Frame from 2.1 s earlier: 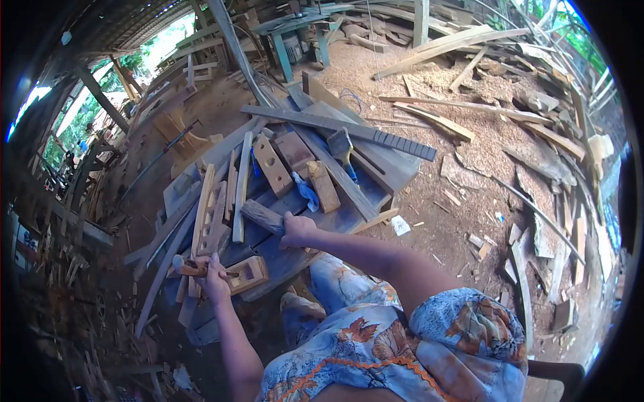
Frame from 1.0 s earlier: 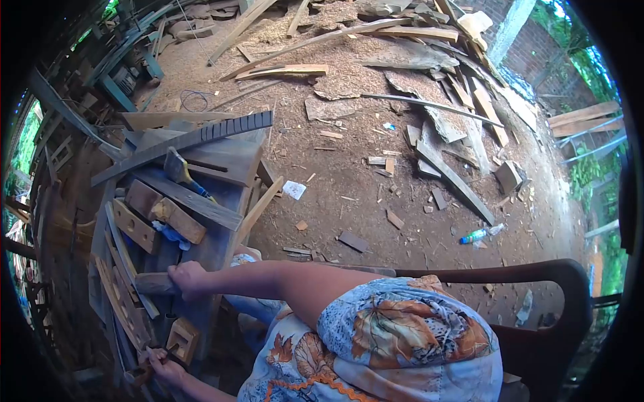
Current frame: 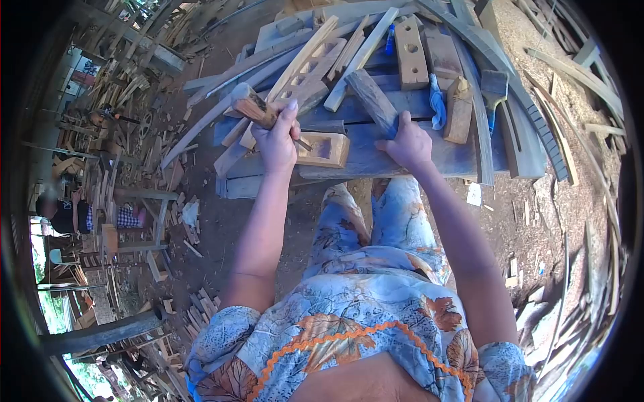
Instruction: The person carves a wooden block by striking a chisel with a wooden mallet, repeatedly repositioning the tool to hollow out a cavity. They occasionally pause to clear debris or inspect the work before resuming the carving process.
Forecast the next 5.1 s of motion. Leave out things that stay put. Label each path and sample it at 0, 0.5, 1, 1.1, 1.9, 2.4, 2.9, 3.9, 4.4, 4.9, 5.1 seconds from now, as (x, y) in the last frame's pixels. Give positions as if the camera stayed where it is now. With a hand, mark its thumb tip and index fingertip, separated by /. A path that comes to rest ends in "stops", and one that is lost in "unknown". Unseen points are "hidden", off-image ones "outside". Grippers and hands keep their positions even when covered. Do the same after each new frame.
wooden-handled chisel: (268, 117) (350, 157) (366, 161) (363, 156) (365, 158) (366, 158) (362, 153) stops
wooden club mallet: (375, 105) (377, 105) (498, 144) (474, 182) (447, 184) (415, 182) (432, 177) (458, 171) (490, 194) (407, 177) (431, 165)
left hand: (292, 103)/(286, 112) (365, 150)/(355, 149) (372, 159)/(365, 153) (370, 157)/(363, 150) (369, 159)/(364, 151) (368, 157)/(362, 150) (367, 156)/(362, 148) (363, 153)/(357, 147) stops
right hand: (381, 144)/(403, 125) (381, 145)/(403, 127) (440, 198)/(451, 157) (428, 216)/(444, 171) (422, 232)/(441, 190) (416, 230)/(432, 192) (421, 232)/(436, 195) (420, 228)/(440, 191) (418, 223)/(437, 194) (408, 227)/(425, 190) (416, 222)/(429, 189)

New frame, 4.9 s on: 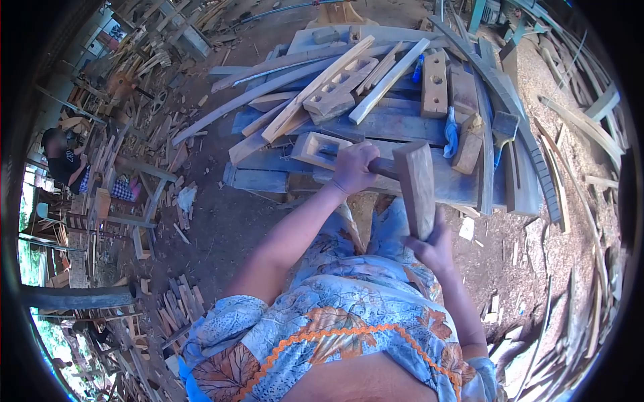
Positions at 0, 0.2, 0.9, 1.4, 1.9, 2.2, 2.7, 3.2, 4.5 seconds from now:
wooden-handled chisel: (375, 165) (375, 164) (286, 118) (293, 115) (293, 117) (294, 115) (297, 117) (300, 116) (283, 127)
wooden club mallet: (418, 193) (441, 184) (447, 186) (323, 44) (263, 88) (223, 45) (262, 95) (312, 80) (406, 129)
left hand: (379, 166)/(374, 160) (380, 166)/(375, 159) (302, 100)/(299, 112) (313, 101)/(305, 111) (312, 101)/(304, 107) (311, 102)/(307, 109) (313, 102)/(305, 107) (320, 108)/(311, 110) (293, 104)/(292, 115)
right hand: (412, 238)/(431, 207) (421, 233)/(435, 207) (424, 235)/(438, 208) (341, 125)/(354, 65) (290, 104)/(300, 70) (272, 97)/(278, 54) (294, 108)/(300, 67) (350, 139)/(363, 102) (408, 160)/(426, 147)

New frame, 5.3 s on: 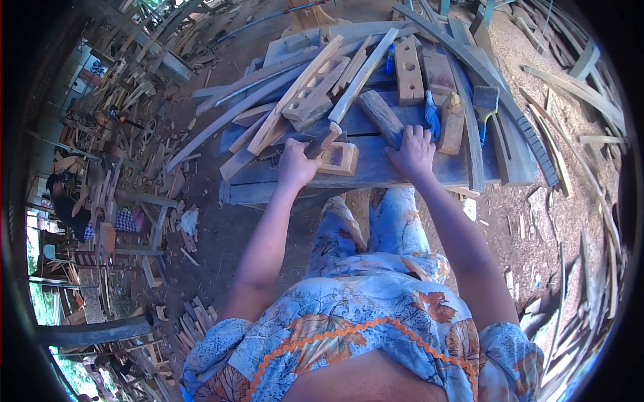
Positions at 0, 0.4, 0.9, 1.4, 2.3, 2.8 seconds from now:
wooden-handled chisel: (315, 149) (316, 148) (319, 147) (316, 144) (316, 140) (386, 160)
left hand: (321, 160)/(312, 146) (323, 161)/(314, 148) (324, 160)/(315, 147) (322, 160)/(315, 152) (320, 151)/(316, 137) (384, 166)/(388, 149)

